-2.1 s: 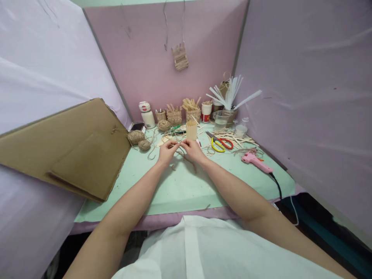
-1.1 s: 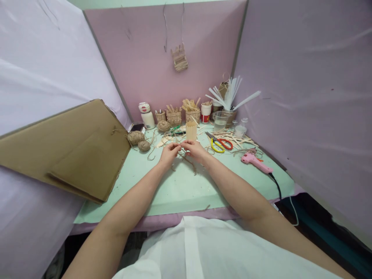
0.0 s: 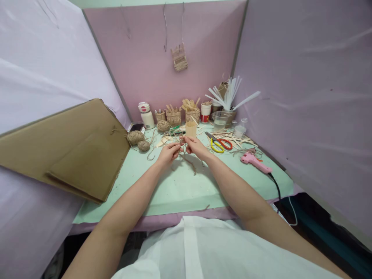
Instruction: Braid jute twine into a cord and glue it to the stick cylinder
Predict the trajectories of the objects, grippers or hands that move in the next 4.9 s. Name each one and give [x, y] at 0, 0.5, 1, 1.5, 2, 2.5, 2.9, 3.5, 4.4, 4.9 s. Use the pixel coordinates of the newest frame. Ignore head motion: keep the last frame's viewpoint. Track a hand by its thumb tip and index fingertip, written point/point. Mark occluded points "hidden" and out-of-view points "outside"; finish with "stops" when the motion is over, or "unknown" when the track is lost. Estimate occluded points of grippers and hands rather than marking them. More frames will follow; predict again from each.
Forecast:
jute twine strands: [182, 143] [181, 143] [178, 141] [170, 136] [174, 141] [179, 145] [180, 146] [182, 146] [181, 145] [179, 144]
left hand: [182, 144]/[183, 145] [180, 144]/[181, 146] [174, 139]/[174, 142] [137, 129]/[140, 130] [171, 138]/[172, 139] [180, 145]/[181, 147] [181, 147]/[181, 148] [182, 147]/[183, 148] [180, 145]/[181, 150] [179, 144]/[180, 148]
right hand: [184, 137]/[180, 139] [185, 141]/[184, 144] [192, 142]/[191, 142] [212, 131]/[209, 132] [204, 141]/[198, 136] [182, 145]/[177, 141] [181, 144]/[181, 146] [182, 141]/[185, 143] [183, 140]/[183, 144] [182, 142]/[181, 146]

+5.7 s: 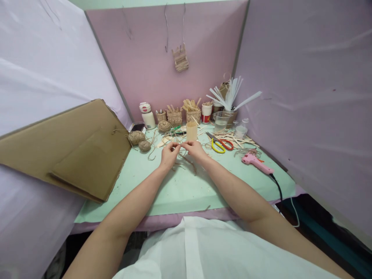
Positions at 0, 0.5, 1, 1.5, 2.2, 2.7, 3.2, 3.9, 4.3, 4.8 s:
jute twine strands: [181, 144] [181, 144] [181, 144] [181, 144] [180, 144] [180, 144] [179, 146] [189, 146] [185, 145] [181, 144]
left hand: [180, 146]/[180, 146] [180, 145]/[180, 147] [181, 145]/[181, 147] [179, 145]/[179, 147] [180, 144]/[179, 144] [180, 145]/[180, 147] [180, 144]/[178, 147] [188, 148]/[186, 152] [185, 146]/[186, 148] [183, 145]/[183, 147]
right hand: [181, 144]/[181, 146] [182, 143]/[182, 147] [182, 142]/[182, 145] [181, 144]/[181, 147] [182, 144]/[181, 146] [182, 144]/[181, 145] [182, 145]/[181, 146] [192, 138]/[192, 140] [189, 135]/[190, 137] [183, 143]/[181, 144]

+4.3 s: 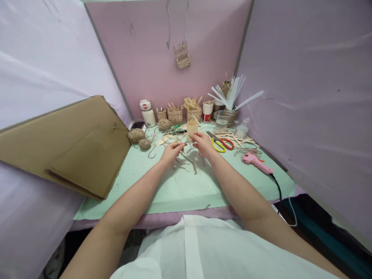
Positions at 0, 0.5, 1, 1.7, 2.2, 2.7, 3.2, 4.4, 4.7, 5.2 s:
right hand: [190, 134]/[191, 136] [183, 142]/[181, 142] [191, 139]/[190, 140] [184, 141]/[185, 143] [184, 140]/[186, 140] [186, 141]/[187, 140] [184, 140]/[185, 142] [184, 140]/[185, 139] [183, 140]/[185, 140] [183, 140]/[183, 143]

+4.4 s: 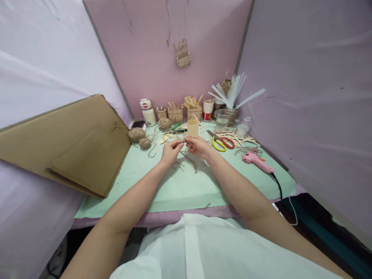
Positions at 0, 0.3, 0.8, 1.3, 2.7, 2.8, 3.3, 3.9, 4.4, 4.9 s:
right hand: [184, 139]/[185, 138] [184, 139]/[185, 139] [184, 139]/[183, 142] [184, 141]/[183, 145] [184, 141]/[183, 143] [185, 141]/[184, 142] [193, 133]/[193, 135] [182, 143]/[181, 144] [189, 139]/[188, 141] [188, 140]/[185, 136]

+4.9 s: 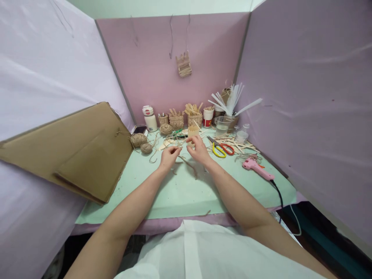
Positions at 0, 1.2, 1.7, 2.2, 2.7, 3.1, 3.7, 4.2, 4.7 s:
right hand: [188, 146]/[186, 142] [184, 147]/[185, 146] [184, 149]/[186, 145] [184, 149]/[185, 144] [185, 150]/[184, 144] [185, 150]/[184, 145] [185, 148]/[183, 149] stops

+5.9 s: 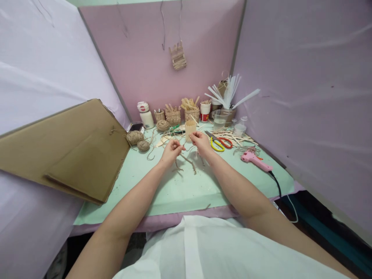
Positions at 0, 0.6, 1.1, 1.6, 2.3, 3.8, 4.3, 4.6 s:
right hand: [189, 133]/[190, 137] [182, 143]/[182, 147] [189, 143]/[189, 146] [189, 142]/[185, 135] [181, 142]/[183, 146] stops

